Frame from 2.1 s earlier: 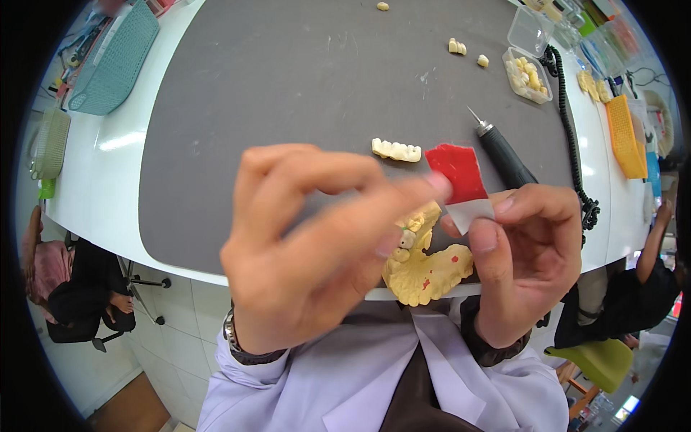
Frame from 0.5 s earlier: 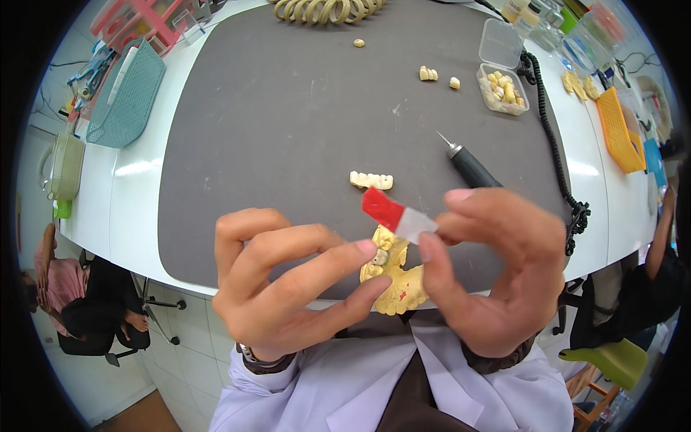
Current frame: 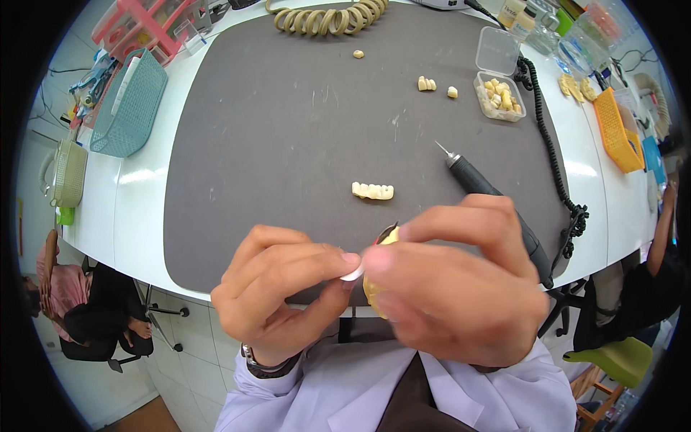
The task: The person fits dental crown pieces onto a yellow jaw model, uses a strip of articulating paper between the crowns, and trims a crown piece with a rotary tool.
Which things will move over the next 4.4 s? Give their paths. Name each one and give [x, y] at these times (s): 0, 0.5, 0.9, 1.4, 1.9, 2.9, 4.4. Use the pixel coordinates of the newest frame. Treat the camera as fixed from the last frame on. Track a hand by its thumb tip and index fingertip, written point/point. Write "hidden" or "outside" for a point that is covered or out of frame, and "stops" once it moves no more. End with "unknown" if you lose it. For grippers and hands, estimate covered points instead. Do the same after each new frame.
red and white articulating paper strip: [364, 262] [366, 267] [374, 261] [377, 263] [377, 263] [380, 265] [511, 195]
left hand: [345, 276]/[344, 254] [342, 264]/[344, 251] [350, 267]/[351, 250] [353, 267]/[351, 251] [353, 266]/[349, 252] [348, 268]/[348, 252] [395, 300]/[379, 231]
right hand: [386, 286]/[376, 256] [405, 276]/[415, 247] [416, 274]/[422, 257] [419, 275]/[422, 260] [416, 275]/[421, 258] [410, 267]/[421, 257] [511, 223]/[527, 194]

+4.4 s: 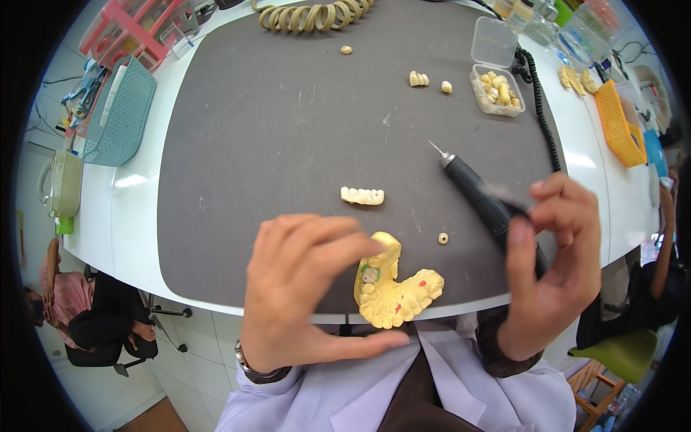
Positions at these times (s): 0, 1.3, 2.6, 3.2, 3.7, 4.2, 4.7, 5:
single ivory dental crown: [369, 275] [369, 275] [369, 275] [369, 275] [369, 275] [369, 275] [372, 223] [375, 225]
left hand: [385, 308]/[365, 240] [304, 236]/[269, 182] [277, 255]/[233, 188] [284, 257]/[235, 191] [275, 262]/[232, 198] [281, 155]/[242, 147] [306, 100]/[289, 126] [310, 102]/[290, 127]
right hand: [507, 228]/[524, 198] [442, 318]/[447, 279] [600, 299]/[472, 250] [544, 220]/[539, 186] [529, 185]/[526, 165] [421, 264]/[404, 229] [382, 246]/[383, 220] [385, 245]/[379, 211]

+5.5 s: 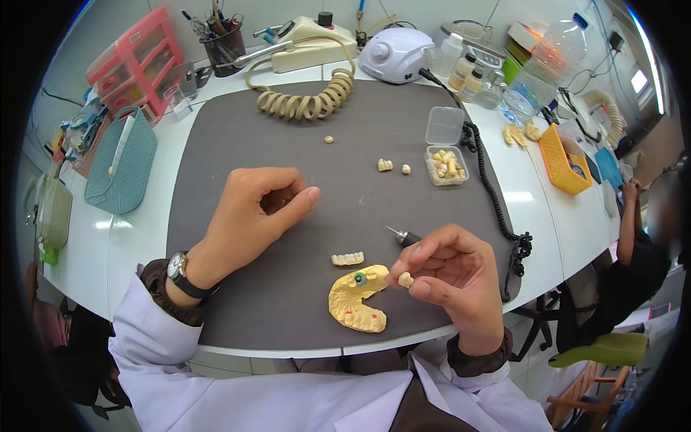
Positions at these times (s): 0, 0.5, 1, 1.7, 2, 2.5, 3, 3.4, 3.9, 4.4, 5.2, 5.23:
single ivory dental crown: [406, 280] [427, 280] [426, 277] [418, 246] [416, 253] [389, 281] stops
left hand: [312, 196]/[295, 209] [316, 194]/[299, 207] [316, 194]/[300, 209] [314, 200]/[300, 215] [314, 202]/[301, 216] [376, 298]/[376, 279] [378, 302]/[380, 279] [374, 299]/[374, 287] [380, 293]/[383, 287] [380, 300]/[381, 297] stops
right hand: [412, 289]/[411, 256] [434, 293]/[433, 263] [425, 294]/[433, 263] [418, 256]/[431, 226] [412, 263]/[430, 239] [389, 292]/[400, 262] [393, 292]/[402, 270] [388, 299]/[396, 278] [387, 296]/[406, 263] [387, 299]/[403, 266] [390, 299]/[397, 270] [389, 299]/[398, 270]

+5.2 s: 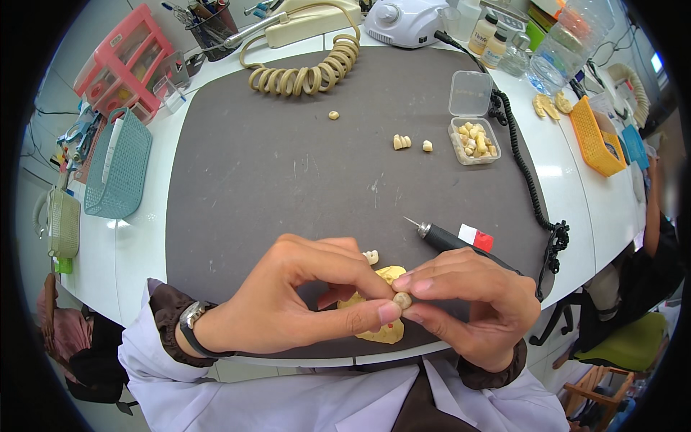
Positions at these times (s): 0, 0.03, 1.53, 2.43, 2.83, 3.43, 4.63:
single ivory dental crown: [402, 300] [402, 300] hidden [441, 299] [438, 287] hidden [410, 302]
left hand: [392, 317]/[389, 311] [392, 317]/[388, 312] [380, 286]/[380, 300] [372, 316]/[423, 294] [374, 315]/[416, 293] [367, 314]/[396, 289] [384, 312]/[389, 297]
right hand: [402, 313]/[411, 281] [402, 313]/[412, 281] [449, 327]/[447, 308] [445, 306]/[454, 277] [442, 303]/[450, 285] [471, 332]/[464, 317] [413, 314]/[415, 295]

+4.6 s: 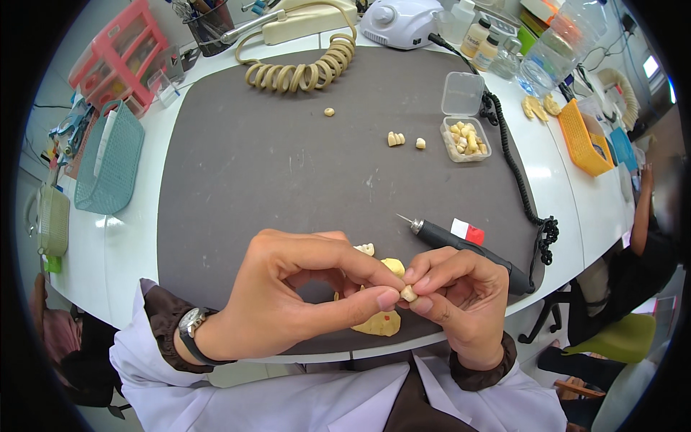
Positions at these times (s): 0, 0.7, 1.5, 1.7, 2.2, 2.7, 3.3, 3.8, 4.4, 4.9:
yellow jaw model: [375, 308] [375, 308] [375, 308] [375, 308] [375, 308] [375, 308] [365, 300] [369, 296] [364, 293] [382, 287]
single ivory dental crown: [408, 293] [407, 298] [403, 301] [408, 293] [389, 281] [368, 279] [371, 278] [370, 279] [366, 282] [386, 299]
left hand: [383, 303]/[388, 288] [381, 306]/[383, 292] [378, 314]/[382, 298] [380, 311]/[388, 289] [347, 274]/[338, 271] [350, 262]/[342, 263] [355, 280]/[352, 273] [357, 285]/[351, 276] [356, 311]/[347, 272] [373, 321]/[362, 271]
right hand: [411, 306]/[413, 285] [411, 310]/[414, 288] [408, 309]/[413, 291] [412, 302]/[409, 277] [397, 291]/[397, 267] [377, 291]/[376, 271] [402, 285]/[396, 266] [406, 296]/[403, 278] [389, 332]/[395, 268] [390, 313]/[403, 280]

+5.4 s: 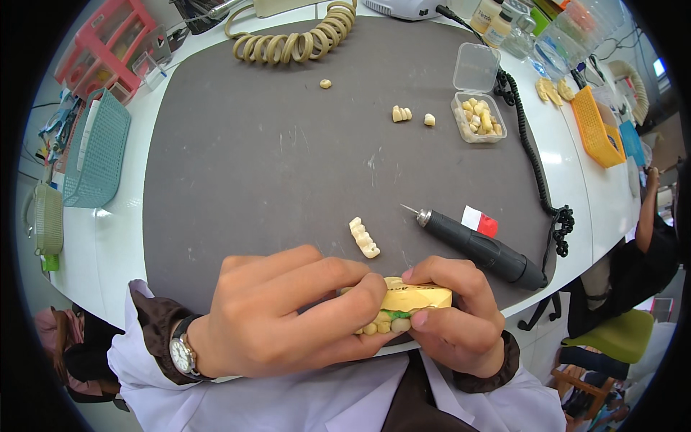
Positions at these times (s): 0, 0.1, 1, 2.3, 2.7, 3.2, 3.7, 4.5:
yellow jaw model: [399, 303] [400, 303] [400, 303] [390, 332] [385, 324] [390, 303] [372, 303] [367, 320]
single ivory dental crown: [401, 325] [402, 324] [400, 325] [408, 339] [404, 329] [412, 297] [397, 286] [391, 285]
left hand: [369, 319]/[372, 283] [370, 322]/[372, 286] [372, 326]/[373, 288] [379, 334]/[398, 303] [377, 331]/[396, 287] [380, 313]/[395, 260] [374, 303]/[376, 274] [363, 300]/[372, 286]
right hand: [396, 322]/[405, 312] [396, 323]/[405, 310] [398, 324]/[405, 307] [395, 329]/[424, 311] [395, 316]/[411, 270] [397, 308]/[423, 265] [391, 302]/[406, 270] [389, 340]/[411, 278]

